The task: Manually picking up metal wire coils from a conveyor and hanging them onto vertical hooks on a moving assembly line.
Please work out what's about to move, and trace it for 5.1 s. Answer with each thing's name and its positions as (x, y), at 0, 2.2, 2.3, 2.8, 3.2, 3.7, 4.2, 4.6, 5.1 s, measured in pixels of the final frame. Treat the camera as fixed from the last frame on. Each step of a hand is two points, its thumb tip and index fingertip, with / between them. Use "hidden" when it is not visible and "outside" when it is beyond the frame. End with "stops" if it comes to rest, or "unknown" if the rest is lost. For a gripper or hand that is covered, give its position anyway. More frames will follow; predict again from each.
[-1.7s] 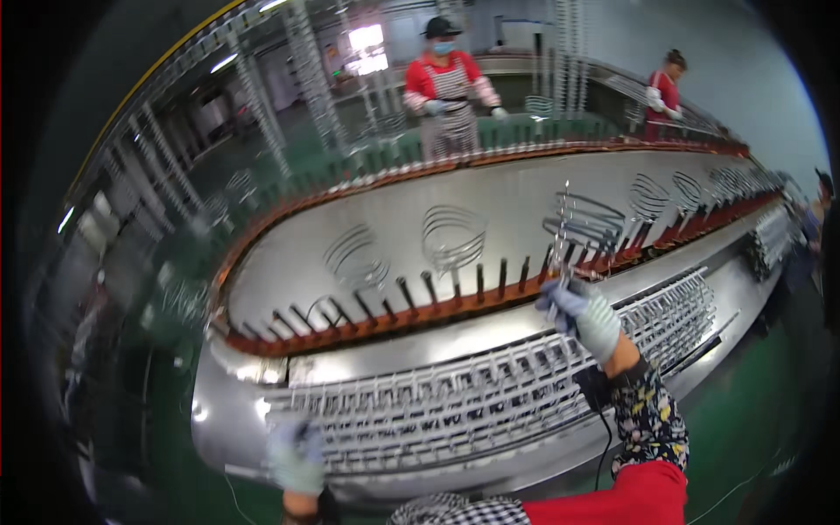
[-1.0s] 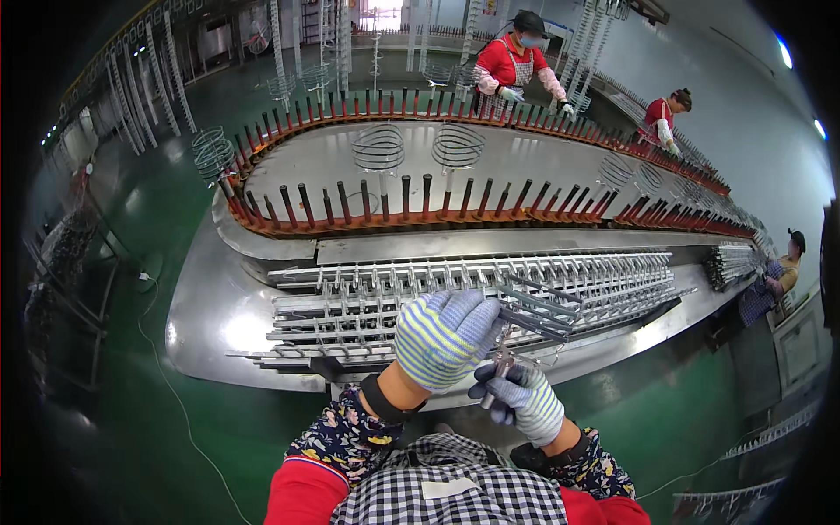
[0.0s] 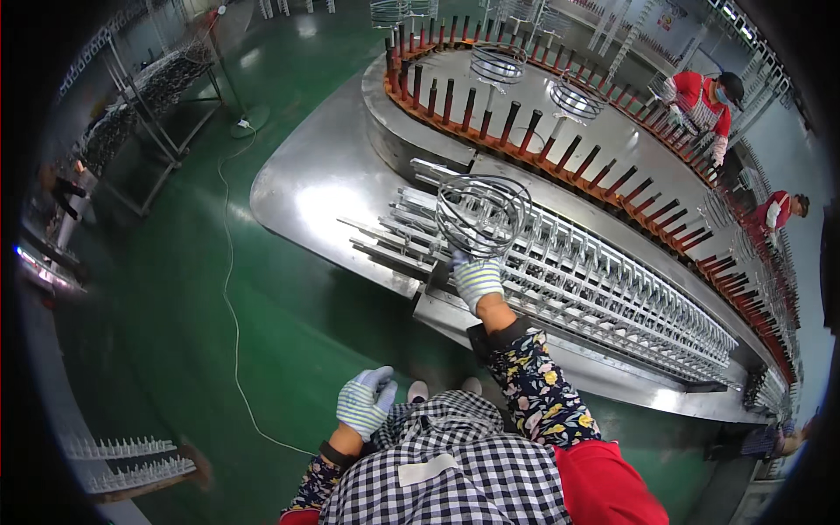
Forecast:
wire coil basket: (483, 215) (489, 233) (498, 237) (468, 251) (526, 260) stops
wire coil basket: hidden (667, 293) (632, 281) (558, 260) (612, 295) stops
wire coil basket: hidden hidden hidden hidden (784, 301) (757, 276) (761, 255) (722, 317) (657, 302)
left hand: (394, 386)/(388, 374) (460, 265)/(442, 267) (471, 269)/(456, 271) (444, 274)/(448, 262) (497, 361)/(491, 353) (471, 420)/(467, 402) (477, 450)/(468, 440) (501, 441)/(493, 440) (487, 488)/(478, 487)
right hand: (454, 255)/(452, 243) (592, 291)/(585, 286) (569, 293)/(563, 293) (524, 304)/(527, 306) (700, 326)/(697, 320) (729, 287)/(729, 283) (739, 267)/(737, 263) (676, 335)/(671, 330) (613, 324)/(615, 317)

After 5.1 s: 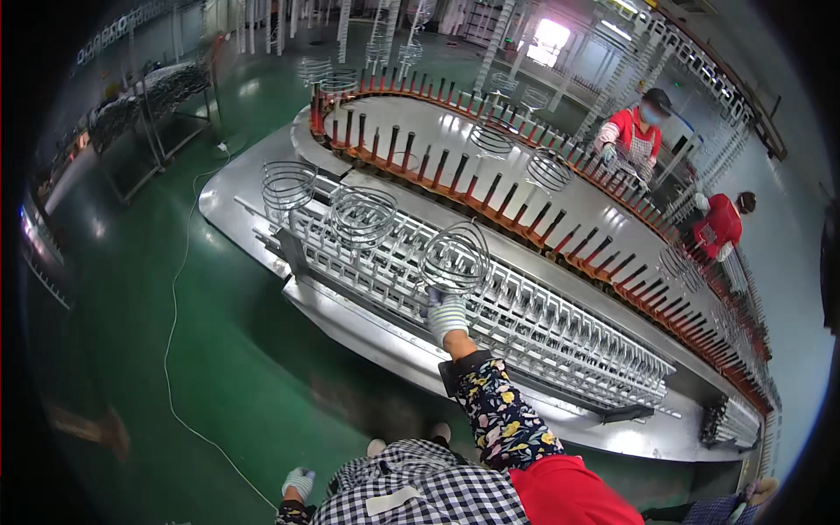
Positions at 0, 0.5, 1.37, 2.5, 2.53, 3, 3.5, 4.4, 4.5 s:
wire coil basket: (457, 259) (511, 284) stops
wire coil basket: hidden hidden (692, 283) (593, 327) (569, 321) (542, 314) (509, 315) (525, 322) (525, 317)
wire coil basket: hidden hidden hidden hidden hidden hidden (737, 339) (714, 321) (726, 328)
left hand: (315, 475)/(310, 474) (423, 405)/(418, 396) (682, 322)/(673, 303) (569, 333)/(570, 328) (558, 330)/(554, 326) (518, 341)/(512, 333) (486, 346)/(477, 338) (513, 344)/(497, 340) (511, 346)/(496, 342)
right hand: (427, 294)/(433, 291) (481, 352)/(482, 333) (641, 389)/(647, 384) (648, 383)/(649, 379) (648, 383)/(649, 379) (645, 386)/(646, 383) (674, 356)/(669, 355) (697, 328)/(699, 327) (707, 325)/(708, 323)

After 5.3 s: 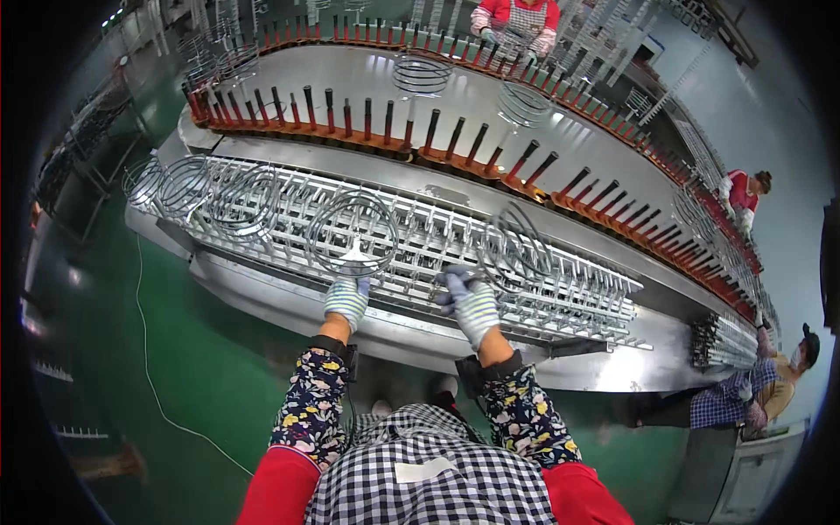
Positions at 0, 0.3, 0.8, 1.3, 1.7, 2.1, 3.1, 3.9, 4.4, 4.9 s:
wire coil basket: (144, 181) (144, 181) (144, 181) (144, 181) (144, 181) (144, 181) (144, 181) (144, 181) (144, 181) (217, 148)
wire coil basket: (184, 188) (184, 188) (184, 188) (184, 188) (184, 188) (184, 188) (184, 188) (184, 188) (184, 188) (258, 168)
wire coil basket: (244, 203) (244, 203) (244, 203) (244, 203) (244, 203) (244, 203) (244, 203) (244, 203) (244, 203) (312, 190)
wire coil basket: (352, 234) (357, 237) (429, 272) (429, 272) (429, 272) (429, 272) (429, 272) (429, 272) (429, 272) (428, 213)
wire coil basket: (518, 247) (510, 268) (584, 298) hidden hidden hidden hidden hidden hidden (525, 245)
wire coil basket: hidden hidden hidden (707, 232) (694, 220) (732, 263) (609, 302) (609, 302) (609, 302) (609, 268)
wire coil basket: hidden hidden hidden hidden hidden hidden (753, 276) (714, 242) (719, 286) (684, 295)
long metal hook rack: (387, 286) (387, 286) (387, 286) (387, 286) (387, 286) (387, 286) (387, 286) (387, 286) (387, 286) (423, 285)
left hand: (365, 272)/(356, 261) (362, 279)/(357, 270) (397, 303)/(379, 284) (427, 294)/(415, 288) (407, 306)/(394, 303) (428, 295)/(409, 297) (426, 289)/(406, 279) (479, 413)/(465, 409) (473, 416)/(466, 415) (444, 293)/(450, 293)
right hand: (457, 274)/(453, 272) (452, 301)/(452, 300) (471, 326)/(469, 305) (675, 263)/(675, 261) (676, 233)/(675, 231) (699, 273)/(692, 275) (592, 341)/(589, 325) (689, 256)/(691, 253) (660, 302)/(654, 302) (606, 317)/(601, 314)

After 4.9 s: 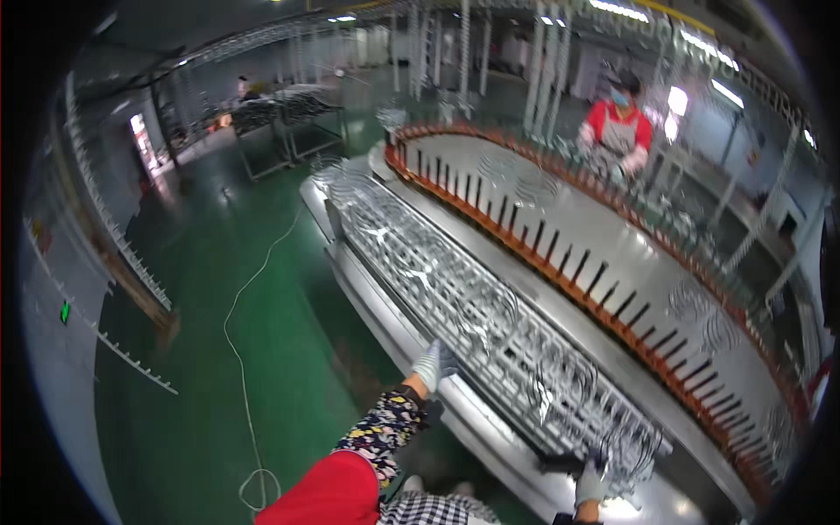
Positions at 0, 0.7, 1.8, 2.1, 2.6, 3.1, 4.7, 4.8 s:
wire coil basket: (381, 226) (190, 104) (39, 269) (47, 272) (45, 282) hidden hidden hidden
wire coil basket: (423, 262) (208, 136) (69, 297) (78, 295) (74, 304) hidden hidden hidden
wire coil basket: (483, 319) (297, 181) (97, 332) (107, 329) (97, 333) hidden hidden hidden
wire coil basket: (562, 381) (360, 296) (125, 334) (124, 312) hidden hidden hidden hidden
wire coil basket: (630, 446) (401, 431) (144, 343) hidden hidden hidden hidden hidden
long metal hook rack: (440, 344) (299, 274) (75, 282) (74, 274) (69, 285) hidden hidden hidden
long metal hook rack: hidden hidden hidden hidden hidden hidden (414, 232) (380, 207)
left hand: (431, 343)/(444, 352) (312, 284)/(334, 283) (103, 300)/(103, 300) (118, 304)/(118, 306) (111, 317)/(108, 319) (129, 334)/(120, 334) (324, 147)/(328, 142) (320, 157)/(325, 152)
right hand: (580, 460)/(582, 456) (476, 458)/(508, 438) (212, 383)/(214, 384) (215, 380)/(219, 382) (233, 368)/(236, 367) (303, 310)/(310, 311) (423, 243)/(429, 240) (419, 235)/(420, 229)

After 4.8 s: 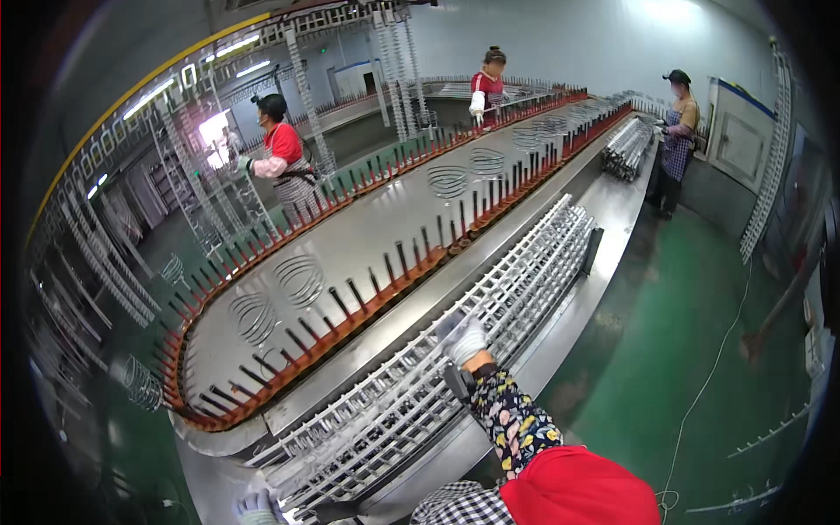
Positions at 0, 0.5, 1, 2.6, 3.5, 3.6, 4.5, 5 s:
long metal hook rack: (440, 361) (487, 384) (485, 387) (491, 393) (488, 390) (487, 387) (493, 358) (493, 358)
wire coil basket: hidden hidden hidden (499, 143) (376, 415) (383, 415) (349, 482) (359, 475)
left hand: (271, 504)/(261, 493) outside (349, 510)/(334, 509) (365, 496)/(353, 492) (373, 482)/(355, 475) (384, 476)/(364, 468) (384, 468)/(360, 471) (398, 462)/(370, 469)
right hand: (470, 318)/(459, 319) (490, 375)/(483, 373) (533, 317)/(532, 321) (487, 174)/(486, 173) (399, 453)/(389, 443) (412, 452)/(398, 439) (514, 200)/(511, 198) (507, 154)/(505, 155)

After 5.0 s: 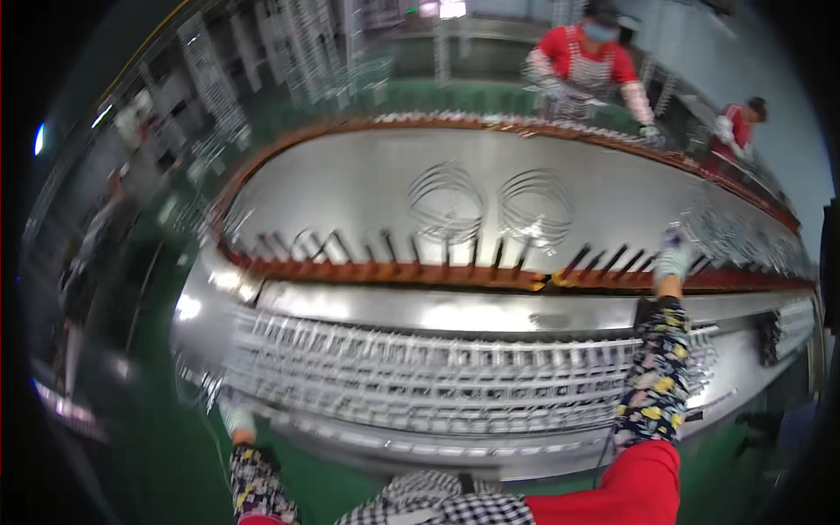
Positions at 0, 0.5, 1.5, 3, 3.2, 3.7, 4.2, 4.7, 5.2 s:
wire coil basket: (201, 371) (223, 353) (221, 362) stops
wire coil basket: (709, 223) (348, 401) (287, 386) stops
wire coil basket: hidden hidden (778, 276) (752, 248) (772, 348) (398, 469) (414, 412) (385, 417) (391, 410)
wire coil basket: hidden hidden hidden hidden hidden hidden (770, 256) (755, 247) (755, 267)
left hand: (252, 387)/(237, 371) (252, 376)/(245, 371) (293, 426)/(287, 413) (703, 263)/(698, 260) (701, 335)/(690, 328) (414, 401)/(410, 395) (405, 406)/(402, 407) (399, 404)/(395, 403) (421, 398)/(402, 394)
right hand: (681, 243)/(679, 240) (337, 419)/(335, 412) (469, 486)/(470, 469) (694, 446)/(695, 438) (702, 412)/(706, 402) (687, 375)/(686, 367) (678, 380)/(678, 378) (721, 282)/(721, 275) (724, 275)/(717, 277)

